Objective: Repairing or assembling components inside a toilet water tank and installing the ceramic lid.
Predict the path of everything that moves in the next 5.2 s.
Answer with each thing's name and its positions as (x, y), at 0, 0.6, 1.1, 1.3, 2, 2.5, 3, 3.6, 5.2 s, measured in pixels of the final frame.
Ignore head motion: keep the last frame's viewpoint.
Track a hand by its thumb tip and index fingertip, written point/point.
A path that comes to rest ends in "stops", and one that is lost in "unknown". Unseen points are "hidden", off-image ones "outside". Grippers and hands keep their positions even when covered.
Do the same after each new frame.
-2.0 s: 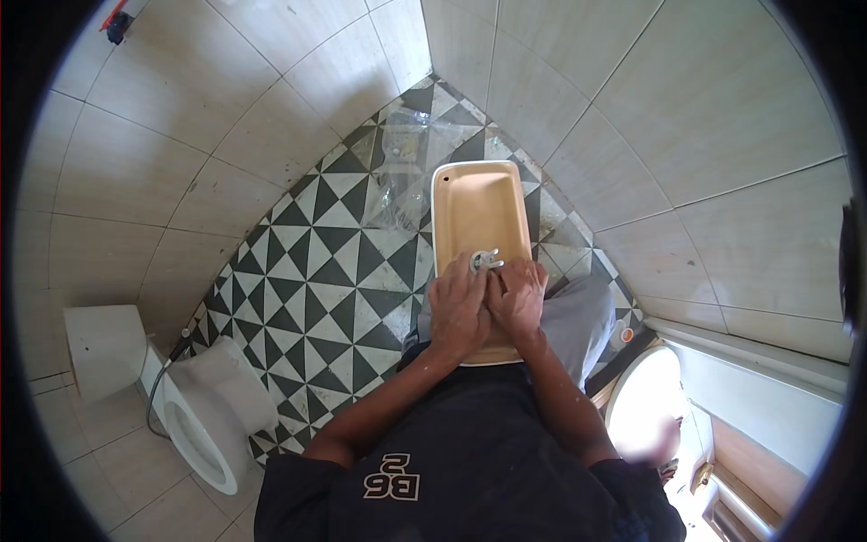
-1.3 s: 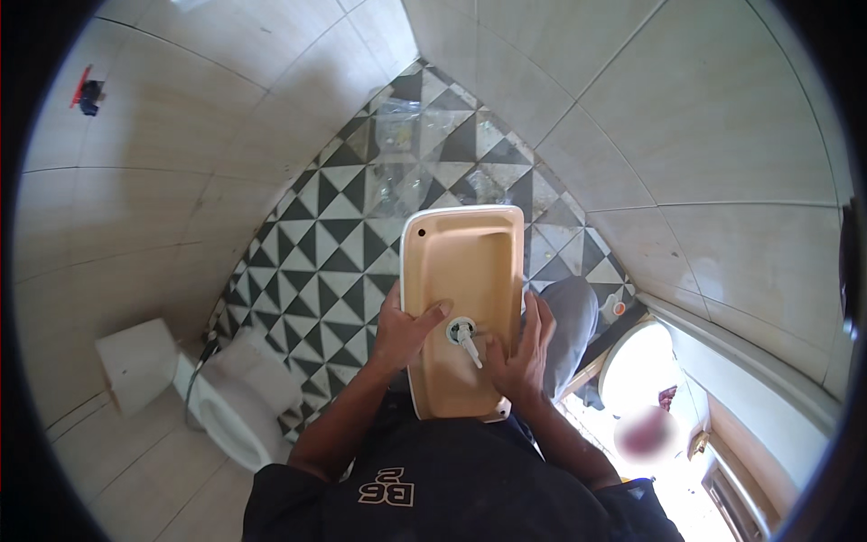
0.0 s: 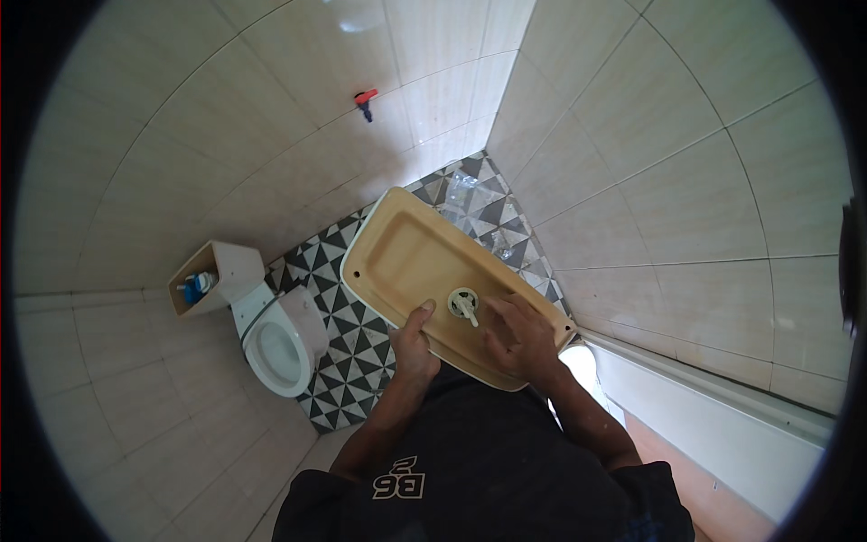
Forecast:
white ceramic toilet tank lid: (450, 289) (393, 337) (306, 342) (265, 335) (222, 283) (195, 261) (188, 263) (199, 270) (179, 404)
left hand: (428, 306)/(419, 289) (381, 355)/(375, 336) (295, 367)/(290, 351) (256, 356)/(254, 342) (210, 303)/(211, 294) (188, 282)/(190, 274) (182, 281)/(181, 276) (186, 293)/(188, 285) (168, 396)/(175, 387)
right hand: (492, 330)/(492, 302) (470, 321)/(468, 286) (346, 308)/(337, 316) (285, 295)/(285, 305) (240, 226)/(241, 255) (207, 207)/(206, 222) (188, 204)/(189, 238) (204, 234)/(217, 250) (172, 381)/(177, 377)

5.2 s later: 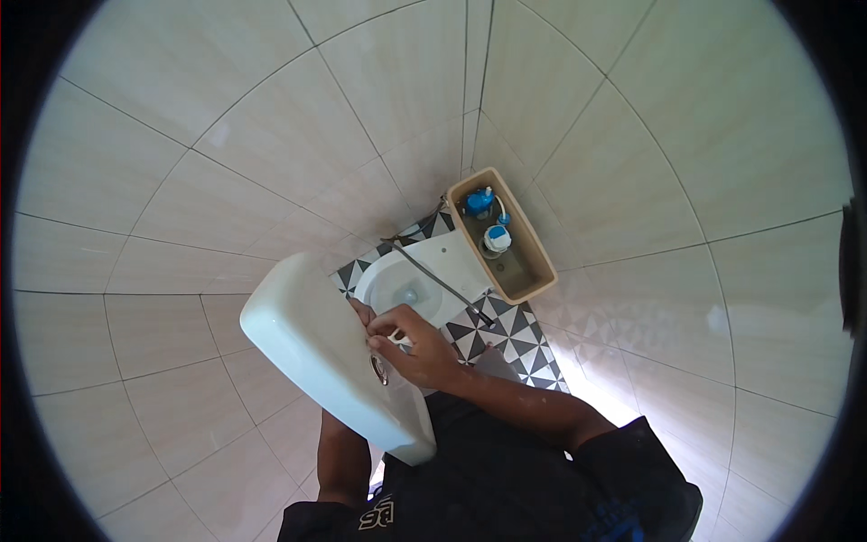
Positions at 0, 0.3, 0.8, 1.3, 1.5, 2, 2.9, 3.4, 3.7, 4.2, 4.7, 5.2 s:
white ceramic toilet tank lid: (344, 358) (295, 338) (294, 325) (287, 329) (277, 336) (280, 373) (283, 384) (279, 380) (277, 377) (272, 378) stops
left hand: (344, 321)/(363, 324) (288, 320)/(299, 303) (284, 305)/(298, 294) (281, 316)/(296, 304) (279, 304)/(292, 293) (267, 314)/(282, 307) (269, 323)/(284, 318) (276, 329)/(280, 318) (274, 320)/(280, 318) (263, 319)/(274, 317) (276, 323)/(271, 314) (252, 328)/(269, 316)
right hand: (377, 340)/(380, 327) (312, 327)/(312, 309) (304, 299)/(309, 314) (293, 293)/(300, 301) (306, 313)/(307, 307) (319, 317)/(310, 310) (315, 331)/(307, 333) (313, 331)/(300, 333) (308, 327)/(296, 329) (314, 334)/(299, 338) (309, 334)/(295, 333) (298, 330)/(287, 323)

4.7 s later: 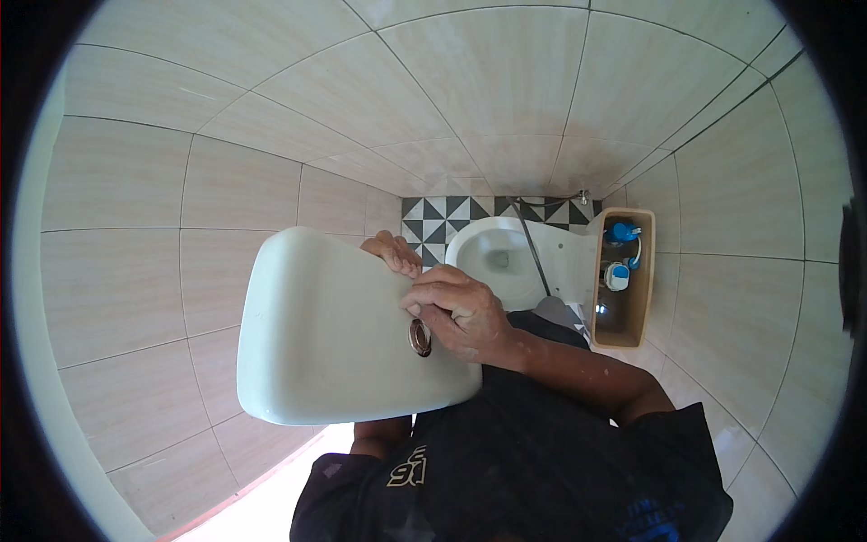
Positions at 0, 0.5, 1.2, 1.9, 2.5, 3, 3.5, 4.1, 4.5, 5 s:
white ceramic toilet tank lid: (359, 332) (358, 337) (357, 347) (356, 348) (353, 354) (353, 351) (355, 346) (349, 353) (347, 351) (342, 355)
left hand: (395, 282)/(393, 264) (367, 274)/(392, 269) (366, 278)/(390, 280) (366, 283)/(379, 280) (361, 293)/(374, 284) (361, 293)/(373, 285) (368, 297)/(375, 286) (339, 300)/(354, 290) (341, 309)/(362, 299) (323, 307)/(348, 296)
right hand: (425, 309)/(413, 305) (417, 303)/(411, 295) (412, 305)/(418, 302) (404, 321)/(416, 316) (397, 325)/(408, 318) (392, 328)/(402, 321) (395, 317)/(403, 313) (389, 317)/(397, 314) (384, 314)/(393, 311) (378, 320)/(390, 316)

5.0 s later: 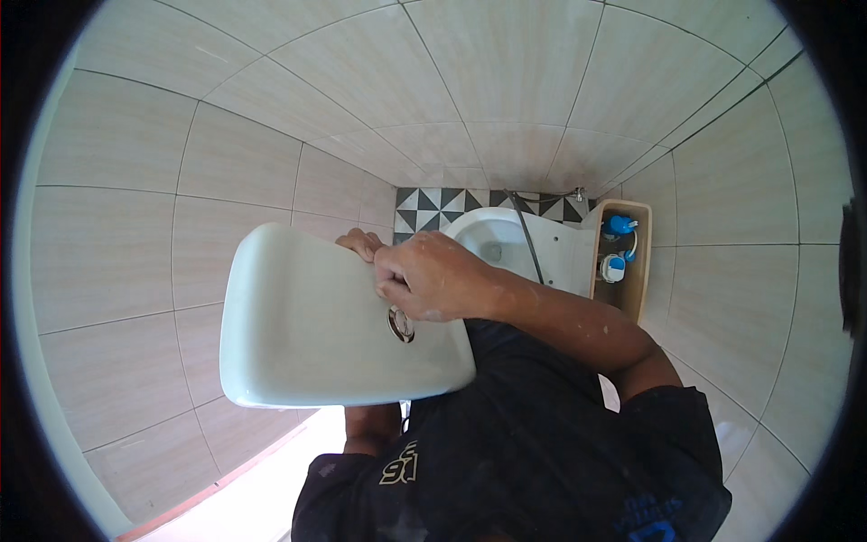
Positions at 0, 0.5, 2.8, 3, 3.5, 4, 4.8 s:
white ceramic toilet tank lid: (345, 321) (337, 332) (344, 342) (343, 342) (344, 337) stops
left hand: (329, 269)/(357, 260) (324, 272)/(342, 272) (315, 310)/(332, 297) (316, 311)/(333, 296) (317, 307)/(336, 291) (318, 303)/(339, 287) (325, 299)/(343, 286)
right hand: (387, 284)/(399, 282) (449, 339)/(453, 336) (602, 226)/(603, 228) stops

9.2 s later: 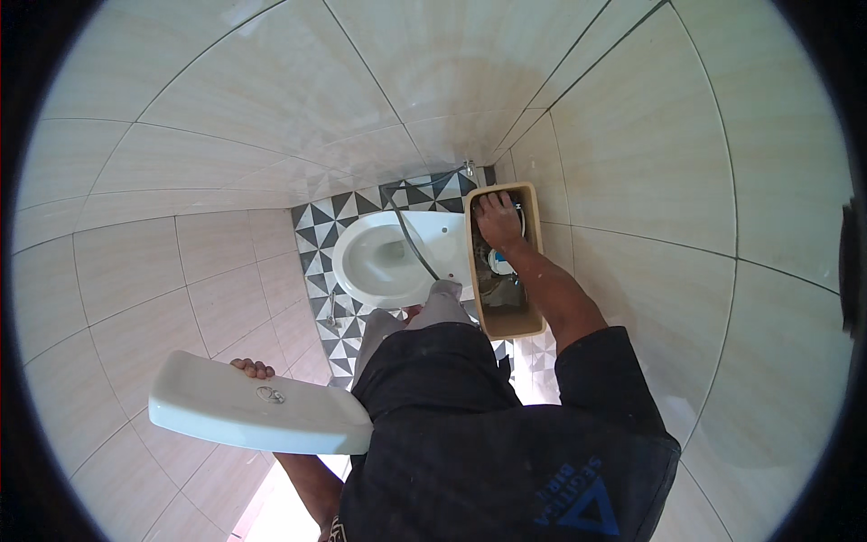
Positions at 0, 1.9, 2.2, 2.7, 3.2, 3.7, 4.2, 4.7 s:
white ceramic toilet tank lid: (257, 406) (254, 403) (253, 402) (250, 405) (250, 407) (240, 401) (235, 390) (232, 390)
left hand: (230, 384)/(241, 365) (227, 380)/(239, 363) (226, 380)/(238, 363) (224, 385)/(237, 366) (224, 386)/(236, 370) (214, 378)/(229, 363) (211, 369)/(227, 355) (207, 366)/(226, 354)
right hand: (482, 215)/(482, 205) (491, 214)/(497, 223) (483, 230)/(487, 238) (488, 203)/(496, 211) (484, 203)/(486, 207) stops

